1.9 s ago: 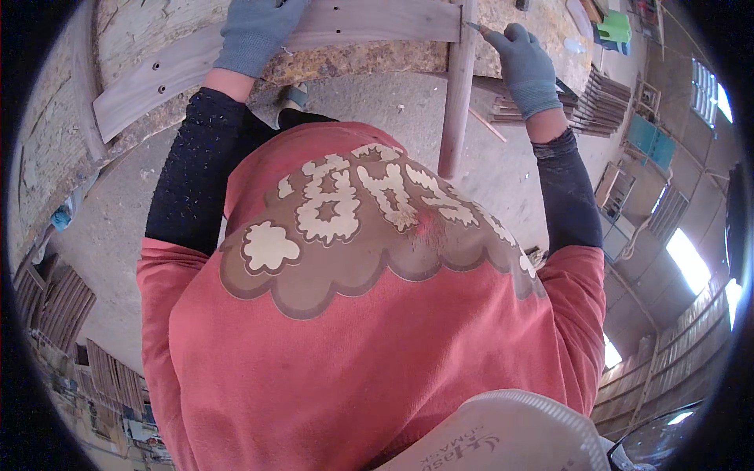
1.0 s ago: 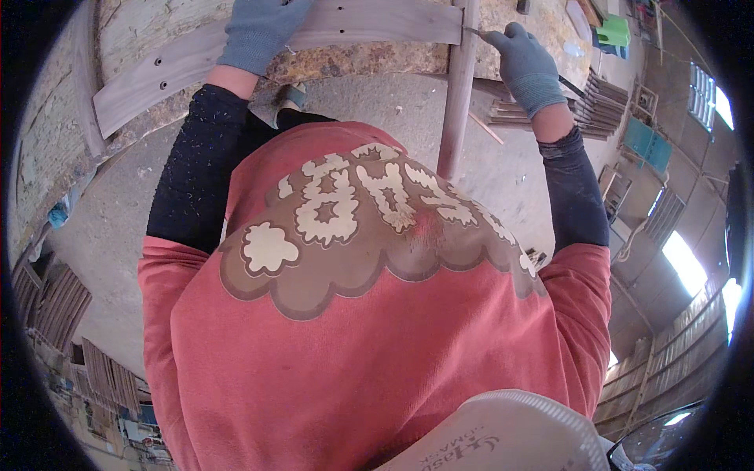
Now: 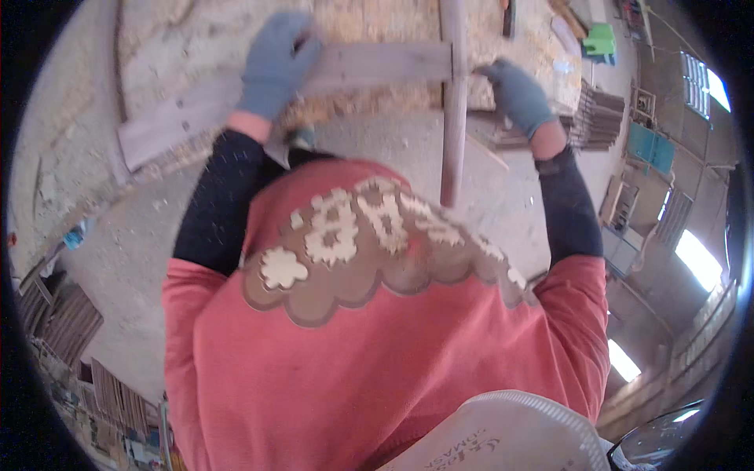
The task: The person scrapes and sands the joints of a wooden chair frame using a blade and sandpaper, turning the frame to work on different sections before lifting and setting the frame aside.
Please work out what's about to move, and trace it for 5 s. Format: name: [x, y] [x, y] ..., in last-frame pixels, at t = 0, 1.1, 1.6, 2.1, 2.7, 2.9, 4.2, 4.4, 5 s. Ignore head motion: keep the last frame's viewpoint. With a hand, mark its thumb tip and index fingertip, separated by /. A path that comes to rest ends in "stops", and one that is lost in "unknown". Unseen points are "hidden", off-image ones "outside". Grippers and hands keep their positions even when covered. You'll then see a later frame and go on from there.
long metal scraping blade: [481, 71] [443, 76] hidden hidden [602, 136] [701, 365] [646, 345] [609, 173] [465, 128]
right hand: [497, 83]/[480, 70] [449, 88]/[442, 75] [447, 84]/[438, 72] [447, 84]/[438, 72] [636, 105]/[629, 73] unknown

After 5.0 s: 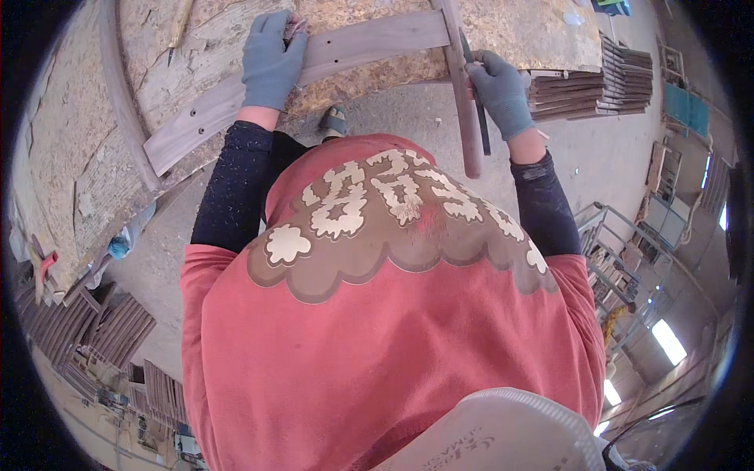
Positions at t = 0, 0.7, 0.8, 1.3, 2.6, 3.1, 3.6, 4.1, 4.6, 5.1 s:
long metal scraping blade: [475, 89] [457, 36] [456, 36] [440, 5] [461, 22] [457, 40] [452, 35] [445, 34] [451, 64] [408, 56]
right hand: [473, 68]/[468, 61] [465, 42]/[460, 28] [465, 36]/[460, 23] [447, 11]/[450, 7] [475, 21]/[463, 17] [464, 46]/[461, 31] [457, 41]/[458, 28] [446, 41]/[446, 29] [454, 60]/[453, 54] [415, 66]/[408, 54]

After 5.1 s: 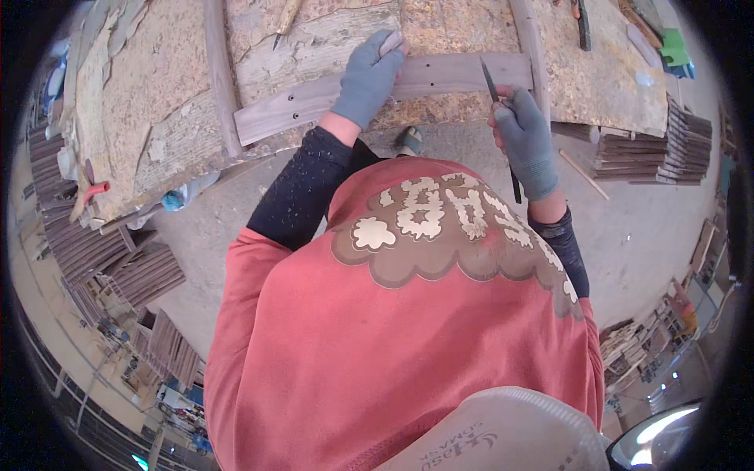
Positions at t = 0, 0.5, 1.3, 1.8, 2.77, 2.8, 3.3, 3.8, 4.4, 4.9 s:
long metal scraping blade: [494, 94] [476, 99] [470, 126] [458, 132] [541, 93] [541, 93] [545, 85] [530, 93] [530, 95] [546, 57]
small folded sandpaper piece: [391, 42] [404, 65] [416, 87] [409, 92] [369, 36] [369, 37] [366, 38] [363, 38] [366, 38] hidden
left hand: [403, 48]/[404, 42] [414, 69]/[419, 75] [419, 85]/[419, 100] [411, 87]/[421, 94] [375, 41]/[368, 26] [374, 41]/[367, 25] [373, 42]/[364, 25] stops
right hand: [499, 105]/[494, 92] [487, 110]/[474, 89] [485, 134]/[462, 112] [473, 138]/[449, 118] [548, 100]/[543, 86] [548, 99]/[543, 85] [544, 91]/[546, 79] [534, 100]/[536, 87] [534, 99]/[536, 89] [569, 69]/[554, 56]

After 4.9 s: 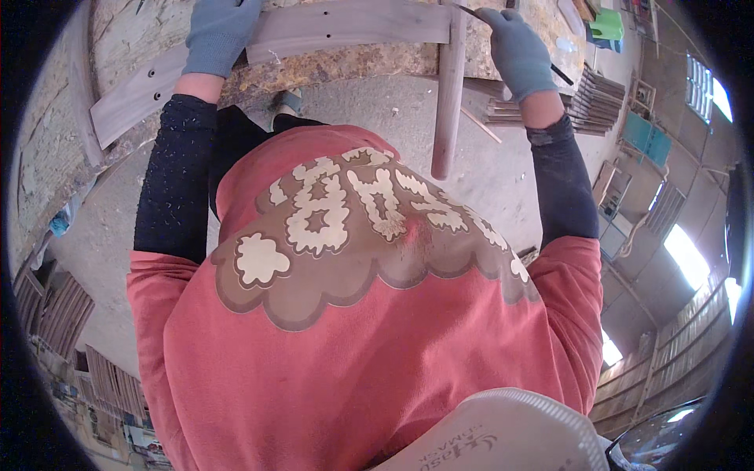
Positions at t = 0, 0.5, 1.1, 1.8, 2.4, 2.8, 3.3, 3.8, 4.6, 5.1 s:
long metal scraping blade: [474, 13] [475, 23] [428, 66] [458, 57] [450, 54] [447, 54] [447, 68] [444, 75] [449, 75] [455, 70]
right hand: [499, 28]/[483, 13] [500, 41]/[482, 25] [437, 35]/[440, 30] [463, 74]/[465, 56] [455, 69]/[458, 54] [453, 59]/[459, 44] [450, 76]/[452, 59] [444, 80]/[445, 61] [452, 76]/[449, 63] [458, 77]/[460, 59]

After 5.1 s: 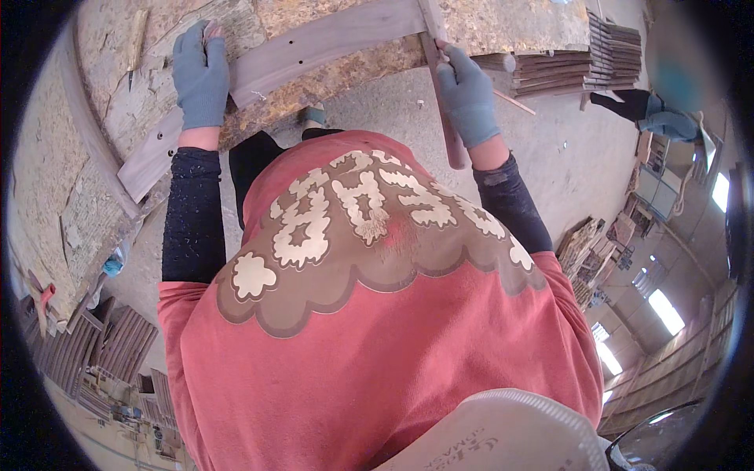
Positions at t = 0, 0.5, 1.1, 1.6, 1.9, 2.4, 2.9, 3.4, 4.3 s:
long metal scraping blade: [441, 57] [461, 36] [432, 66] [406, 26] [384, 98] [400, 142] [412, 153] [384, 61] [170, 202]
small folded sandpaper piece: [211, 32] [214, 30] [216, 33] [218, 35] [218, 35] [220, 34] hidden hidden [132, 228]
right hand: [444, 63]/[442, 44] [455, 54]/[459, 35] [437, 79]/[438, 61] [403, 39]/[409, 21] [399, 23]/[391, 18] [410, 75]/[404, 64] [415, 85]/[410, 63] [391, 81]/[387, 46] [182, 205]/[163, 191]

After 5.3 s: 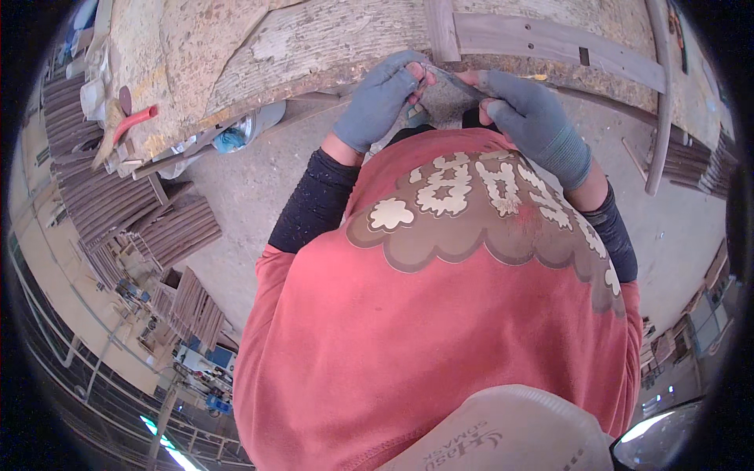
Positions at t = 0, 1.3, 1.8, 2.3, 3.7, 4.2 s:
long metal scraping blade: [471, 92] [463, 32] [455, 29] [470, 22] [471, 68] [470, 64]
small folded sandpaper piece: [417, 71] [407, 19] stops
left hand: [415, 61]/[430, 75] [431, 27]/[423, 23] stops
right hand: [493, 102]/[465, 79] [481, 54]/[470, 34] [462, 68]/[458, 45] [497, 43]/[487, 28] [493, 92]/[481, 71] [492, 91]/[481, 64]

